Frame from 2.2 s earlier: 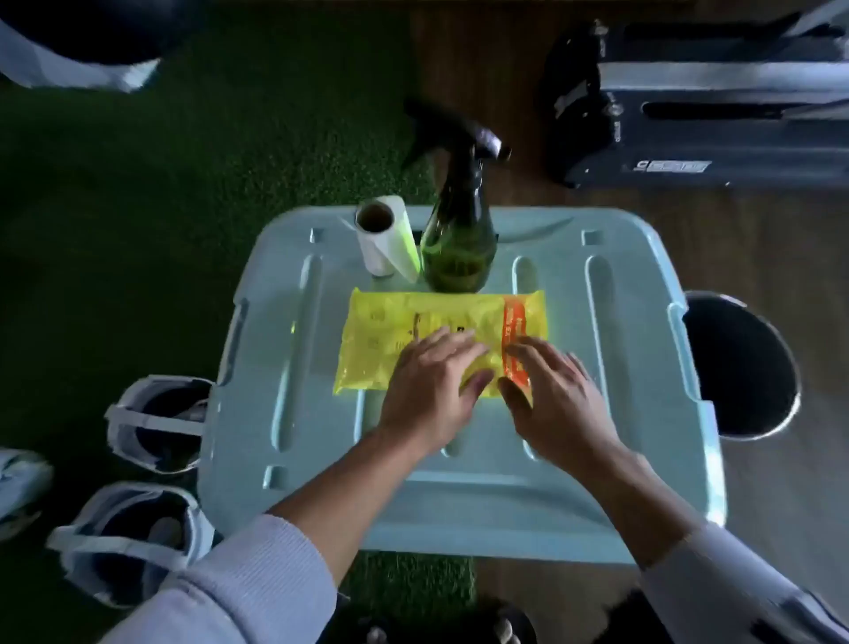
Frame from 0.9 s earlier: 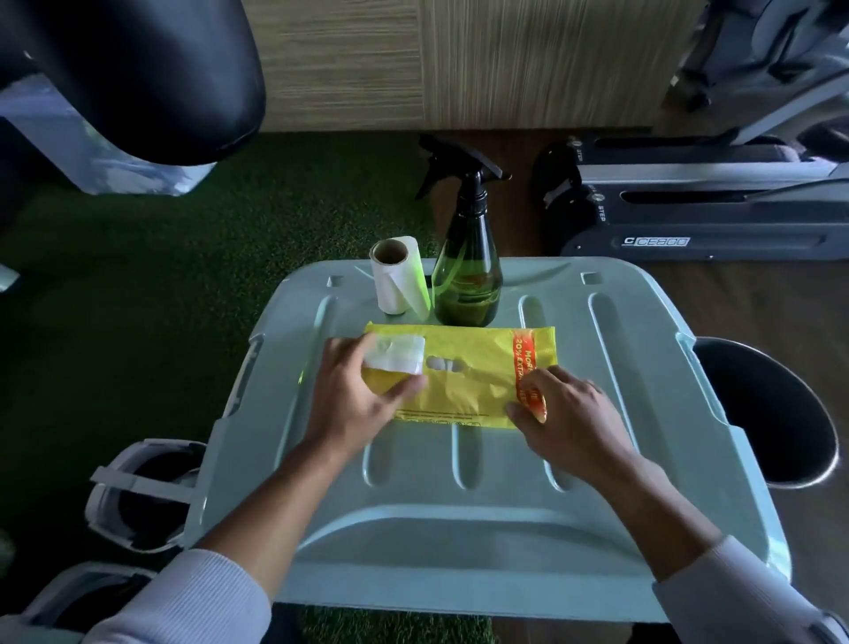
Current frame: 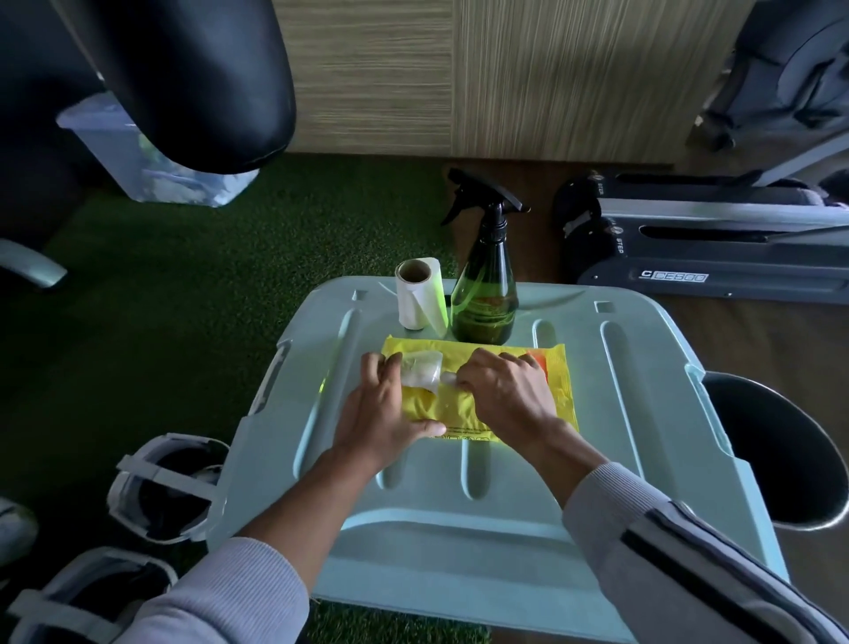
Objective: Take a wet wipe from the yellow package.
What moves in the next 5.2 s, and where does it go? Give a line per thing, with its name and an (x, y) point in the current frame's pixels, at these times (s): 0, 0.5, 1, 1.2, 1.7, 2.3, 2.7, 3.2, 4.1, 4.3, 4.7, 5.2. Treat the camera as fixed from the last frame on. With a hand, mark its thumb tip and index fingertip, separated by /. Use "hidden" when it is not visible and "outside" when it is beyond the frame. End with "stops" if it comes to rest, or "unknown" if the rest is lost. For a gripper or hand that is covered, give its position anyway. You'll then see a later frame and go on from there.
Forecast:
white wet wipe: (448, 378) (448, 381) (457, 373) (455, 377) (453, 379) (460, 372) (459, 375) (462, 369) (463, 369) (475, 362) (526, 335) (581, 330)
left hand: (449, 428)/(401, 353) (449, 432)/(405, 353) (445, 427)/(401, 353) (452, 428)/(407, 356) (470, 424)/(432, 345) (468, 426)/(427, 350) (468, 428)/(429, 355) (466, 430)/(425, 359) (466, 435)/(422, 358) (466, 436)/(422, 359) (477, 415)/(451, 343) (526, 435)/(499, 383)
right hand: (467, 383)/(457, 385) (465, 387)/(459, 386) (478, 369)/(475, 369) (469, 381)/(465, 366) (467, 386)/(455, 382) (479, 362)/(475, 362) (471, 369)/(466, 358) (483, 356)/(479, 352) (482, 356)/(481, 348) (499, 339)/(499, 334) (555, 295)/(554, 290) (603, 286)/(597, 285)

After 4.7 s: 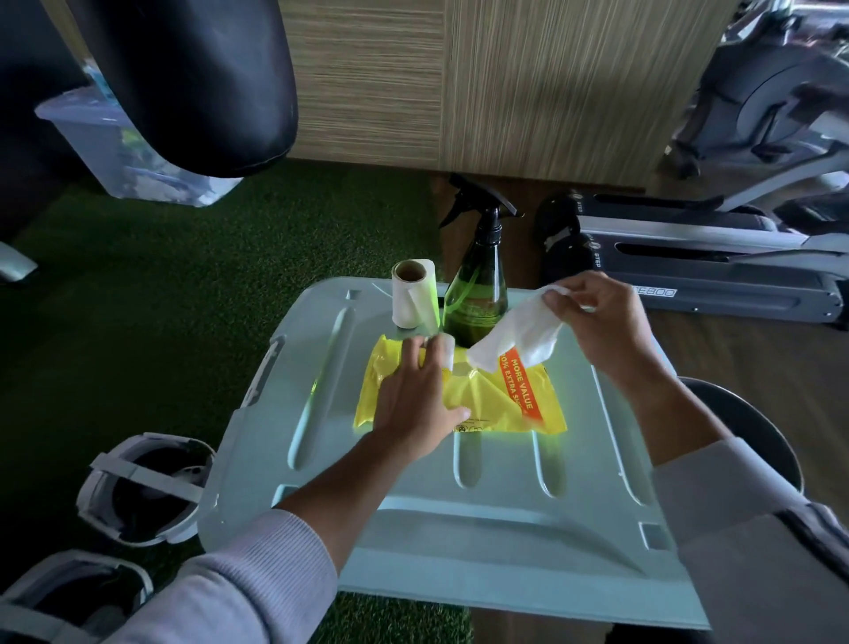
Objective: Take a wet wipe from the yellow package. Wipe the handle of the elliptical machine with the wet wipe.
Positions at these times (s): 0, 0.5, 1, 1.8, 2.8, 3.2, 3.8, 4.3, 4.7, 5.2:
white wet wipe: (520, 331) (570, 326) (586, 303) hidden hidden hidden hidden hidden hidden hidden
left hand: (470, 408)/(446, 339) (516, 428)/(490, 380) (524, 438)/(493, 383) unknown
right hand: (546, 295)/(545, 290) (589, 288)/(584, 287) (601, 264)/(594, 261) unknown

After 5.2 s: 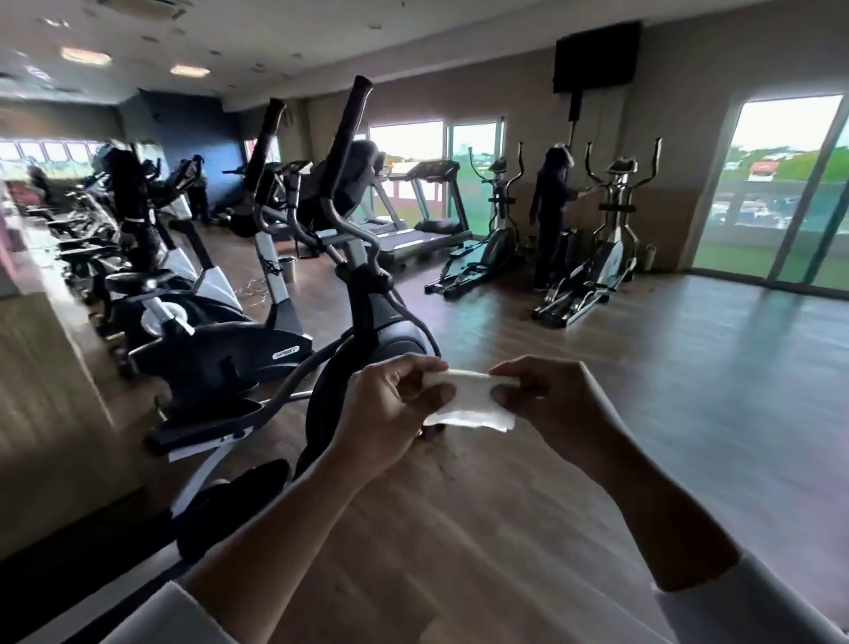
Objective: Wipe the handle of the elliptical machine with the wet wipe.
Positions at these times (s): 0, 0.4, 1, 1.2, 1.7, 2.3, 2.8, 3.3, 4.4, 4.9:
white wet wipe: (470, 400) (499, 386) (477, 365) (479, 367) (473, 373) (458, 355) (382, 323) (369, 295) (384, 123) (385, 92)
left hand: (456, 387)/(452, 367) (494, 385)/(481, 353) (478, 388)/(473, 338) (482, 383)/(479, 351) (482, 372)/(462, 366) (456, 363)/(455, 352) (383, 337)/(379, 326) (352, 308)/(354, 288) (366, 121)/(366, 97) (366, 99)/(373, 72)
right hand: (488, 393)/(483, 373) (503, 360)/(503, 338) (483, 396)/(478, 356) (478, 386)/(479, 363) (489, 371)/(494, 341) (456, 365)/(450, 356) (388, 328)/(375, 315) (368, 303)/(365, 286) (380, 123)/(382, 114) (383, 91)/(384, 85)

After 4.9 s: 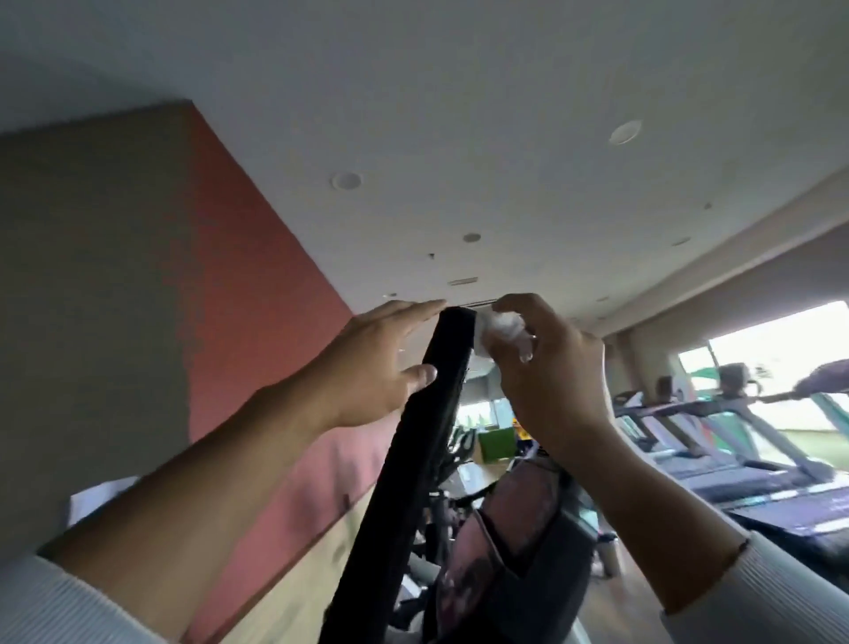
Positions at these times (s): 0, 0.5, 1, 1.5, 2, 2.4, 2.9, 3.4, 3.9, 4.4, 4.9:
white wet wipe: (501, 331) (469, 342) (477, 402) (469, 430) (471, 446) (482, 334) (497, 398) (455, 494) (436, 559) (426, 515) (411, 501)
left hand: (438, 370)/(451, 293) (427, 420)/(449, 321) (426, 425)/(453, 326) (427, 427)/(457, 324) (429, 426)/(451, 328) (425, 426)/(445, 340) (410, 451)/(441, 363) (409, 475)/(442, 376) (402, 501)/(435, 395) (384, 546)/(408, 432) (378, 557)/(399, 444)
right hand: (494, 329)/(493, 313) (463, 340)/(456, 318) (466, 394)/(464, 373) (455, 426)/(453, 407) (454, 441)/(454, 425) (482, 338)/(466, 332) (477, 389)/(479, 372) (442, 485)/(441, 466) (422, 555)/(422, 544) (424, 520)/(413, 489) (410, 508)/(397, 480)

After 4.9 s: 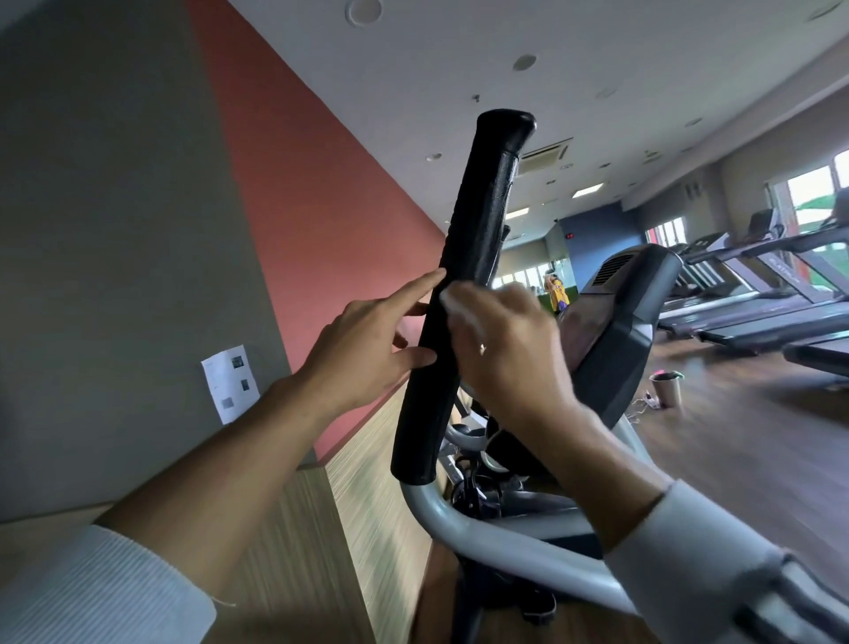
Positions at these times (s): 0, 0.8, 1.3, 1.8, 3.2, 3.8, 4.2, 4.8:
white wet wipe: (459, 309) (468, 417) (472, 405) (462, 331) (455, 454) (435, 425) (465, 437) (465, 418)
left hand: (436, 360)/(443, 263) (432, 386)/(444, 277) (431, 383)/(438, 289) (426, 389)/(437, 291) (418, 458)/(422, 348) (409, 469)/(419, 352) stops
right hand: (458, 315)/(445, 294) (461, 415)/(454, 405) (463, 405)/(464, 396) (463, 329)/(451, 307) (442, 456)/(446, 455) (436, 426)/(425, 404) (465, 444)/(457, 422) (467, 423)/(461, 411)

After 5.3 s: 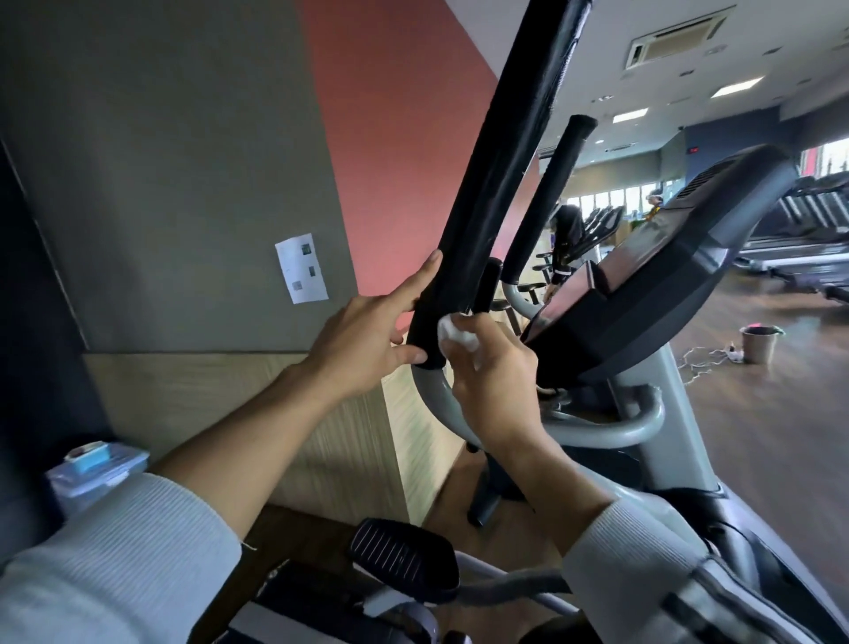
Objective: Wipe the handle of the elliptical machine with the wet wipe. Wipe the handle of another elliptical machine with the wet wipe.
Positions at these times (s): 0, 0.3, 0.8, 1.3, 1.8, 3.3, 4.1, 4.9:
white wet wipe: (458, 333) (466, 389) outside hidden hidden outside outside outside
left hand: (425, 357)/(436, 249) (430, 372)/(433, 273) outside unknown
right hand: (453, 340)/(449, 334) (460, 395)/(459, 387) outside unknown

